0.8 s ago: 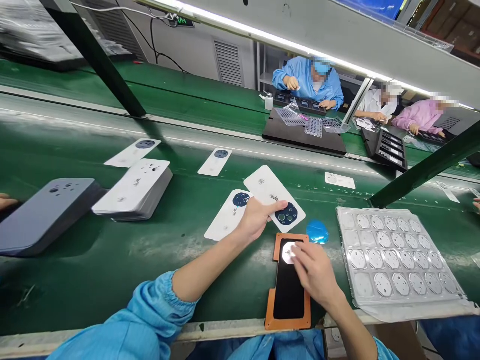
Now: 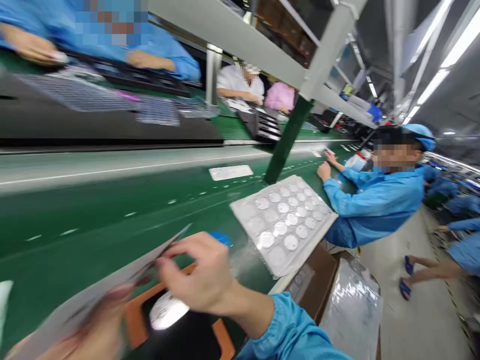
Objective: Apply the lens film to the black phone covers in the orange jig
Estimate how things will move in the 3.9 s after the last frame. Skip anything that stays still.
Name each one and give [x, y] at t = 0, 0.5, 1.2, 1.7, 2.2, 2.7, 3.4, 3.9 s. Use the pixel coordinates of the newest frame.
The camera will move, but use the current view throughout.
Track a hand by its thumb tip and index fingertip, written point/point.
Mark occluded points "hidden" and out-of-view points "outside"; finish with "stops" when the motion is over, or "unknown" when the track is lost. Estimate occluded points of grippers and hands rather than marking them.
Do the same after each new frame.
white phone back cover: [101, 293] [142, 276] outside [170, 355] [171, 349] [170, 347] [210, 290] [201, 278]
right hand: [159, 262]/[159, 264] [174, 256]/[165, 260] [236, 236]/[236, 243] [208, 311]/[185, 315] [208, 310]/[178, 312] [215, 325]/[180, 316] [241, 257]/[227, 262] [214, 267]/[208, 265]

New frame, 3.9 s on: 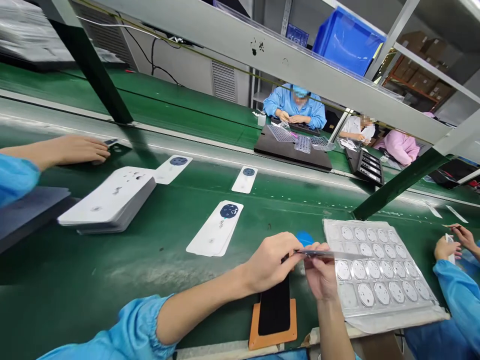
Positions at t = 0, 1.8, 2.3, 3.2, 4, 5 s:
white phone back cover: [334, 254] [327, 198] stops
white phone back cover: [245, 179] [275, 179] [265, 210] [281, 225] [290, 237] [289, 285]
round white camera lens piece: hidden [350, 231] [282, 254] [281, 263] [281, 263] hidden
left hand: [302, 253]/[304, 258] [261, 172]/[255, 172] [263, 212]/[261, 208] [282, 229]/[290, 230] [287, 245]/[295, 226] [262, 282]/[284, 268]
right hand: [314, 256]/[310, 252] [349, 237]/[351, 228] [293, 261]/[282, 257] [289, 236]/[288, 236] [292, 233]/[288, 234] [295, 279]/[285, 273]

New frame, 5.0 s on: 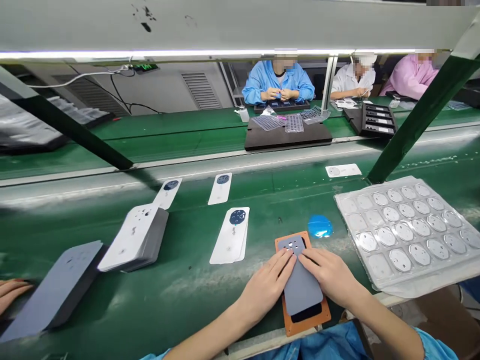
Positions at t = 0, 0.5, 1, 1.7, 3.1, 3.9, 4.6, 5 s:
white phone back cover: [299, 277] [300, 278] [300, 280] [301, 279] [297, 278] [292, 258] [303, 281] [303, 283]
left hand: [281, 273]/[297, 257] [279, 274]/[294, 257] [284, 289]/[293, 260] [285, 294]/[292, 264] [295, 251]/[289, 240] [293, 253]/[290, 240] [303, 254]/[297, 241] [307, 257]/[298, 246]
right hand: [310, 265]/[299, 261] [309, 268]/[301, 261] [309, 275]/[297, 255] [312, 283]/[299, 259] [307, 298]/[297, 263] unknown

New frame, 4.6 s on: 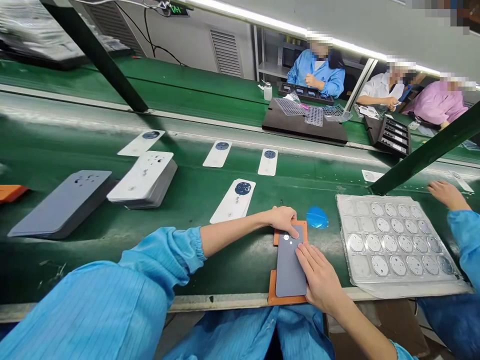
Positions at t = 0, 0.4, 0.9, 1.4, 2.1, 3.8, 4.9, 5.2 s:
white phone back cover: [291, 262] [290, 263] [290, 264] [293, 266] [293, 264] [323, 234] [327, 233] [332, 235]
left hand: [297, 239]/[293, 227] [299, 242]/[293, 231] [299, 244]/[294, 231] [301, 244]/[297, 234] [285, 243]/[299, 230] [309, 236]/[310, 224] [306, 241]/[313, 229] [308, 239]/[312, 228]
right hand: [309, 281]/[295, 252] [310, 282]/[295, 252] [312, 285]/[295, 252] [312, 282]/[297, 250] [312, 280]/[296, 251] [328, 238]/[329, 235] [331, 237]/[333, 235] [337, 239]/[339, 237]

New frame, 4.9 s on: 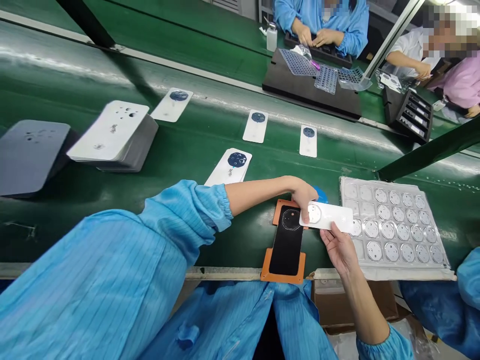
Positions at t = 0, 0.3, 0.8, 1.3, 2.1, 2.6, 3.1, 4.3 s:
white phone back cover: [327, 217] [332, 219] [330, 219] [331, 220] [311, 232] [308, 234] [307, 223] [304, 220]
right hand: [331, 221]/[333, 219] [336, 224]/[338, 222] [335, 224]/[336, 223] [324, 226]/[325, 224] [354, 214]/[352, 201] [338, 205]/[334, 198] [330, 211]/[331, 198] [325, 215]/[325, 205]

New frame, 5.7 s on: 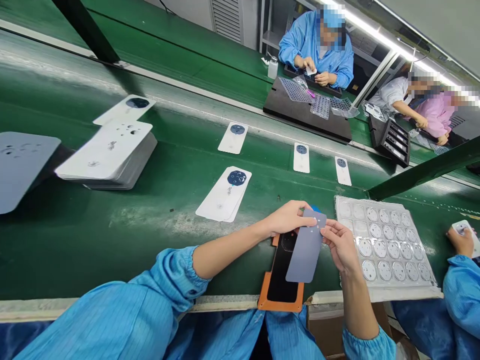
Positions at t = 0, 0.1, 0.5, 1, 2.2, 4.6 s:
white phone back cover: [306, 247] [305, 252] [321, 241] [311, 250] [358, 239] [311, 149]
round white camera lens piece: hidden hidden [321, 223] [314, 230] hidden [313, 135]
left hand: [319, 226]/[314, 220] [315, 225]/[312, 219] [323, 220]/[321, 208] [308, 234]/[307, 225] [348, 240]/[354, 243] [212, 127]/[216, 131]
right hand: [322, 229]/[321, 223] [321, 231]/[321, 222] [319, 236]/[320, 224] [311, 241]/[313, 233] [340, 239]/[347, 238] [299, 139]/[305, 141]

